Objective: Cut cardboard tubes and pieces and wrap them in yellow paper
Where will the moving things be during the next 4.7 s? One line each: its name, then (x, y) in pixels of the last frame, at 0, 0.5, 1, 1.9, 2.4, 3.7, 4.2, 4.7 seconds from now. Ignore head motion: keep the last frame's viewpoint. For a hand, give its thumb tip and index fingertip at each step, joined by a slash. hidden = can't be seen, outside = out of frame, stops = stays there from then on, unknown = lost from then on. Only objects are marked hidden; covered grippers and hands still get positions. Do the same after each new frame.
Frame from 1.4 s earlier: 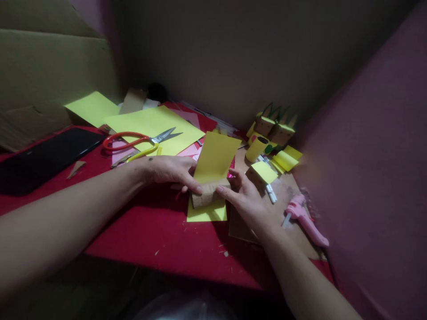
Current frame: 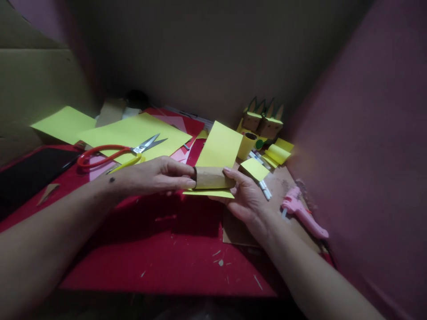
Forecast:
yellow paper strip: (218, 156) (218, 155) (205, 178) (213, 167) (209, 170) (204, 171) stops
brown cardboard tube: (213, 178) (213, 178) (209, 164) (214, 157) (212, 160) (209, 156) stops
right hand: (220, 168)/(223, 167) (226, 166)/(227, 167) (239, 158)/(237, 158) (222, 172)/(221, 177) (221, 174)/(222, 171) (220, 172)/(219, 166) (220, 173)/(216, 168) (219, 172)/(213, 167)

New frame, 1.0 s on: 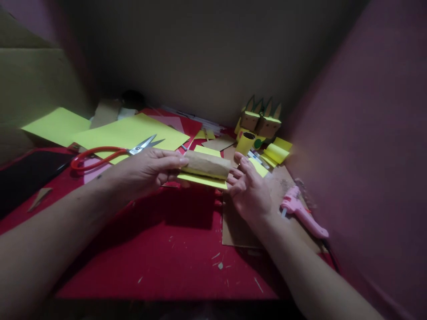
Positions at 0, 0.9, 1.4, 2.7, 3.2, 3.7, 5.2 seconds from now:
yellow paper strip: (204, 180) (211, 169) (207, 172) (202, 173) (202, 173) (203, 175) (186, 162)
brown cardboard tube: (207, 165) (212, 158) (211, 161) (207, 158) (206, 158) (206, 159) (188, 137)
left hand: (193, 161)/(198, 163) (194, 166)/(201, 170) (197, 170)/(198, 169) (194, 164)/(199, 157) (192, 165)/(196, 160) (192, 164)/(196, 161) (179, 146)/(181, 139)
right hand: (237, 159)/(236, 159) (220, 174)/(219, 178) (220, 176)/(220, 172) (218, 174)/(217, 167) (218, 175)/(215, 169) (217, 173)/(211, 168) (197, 148)/(199, 156)

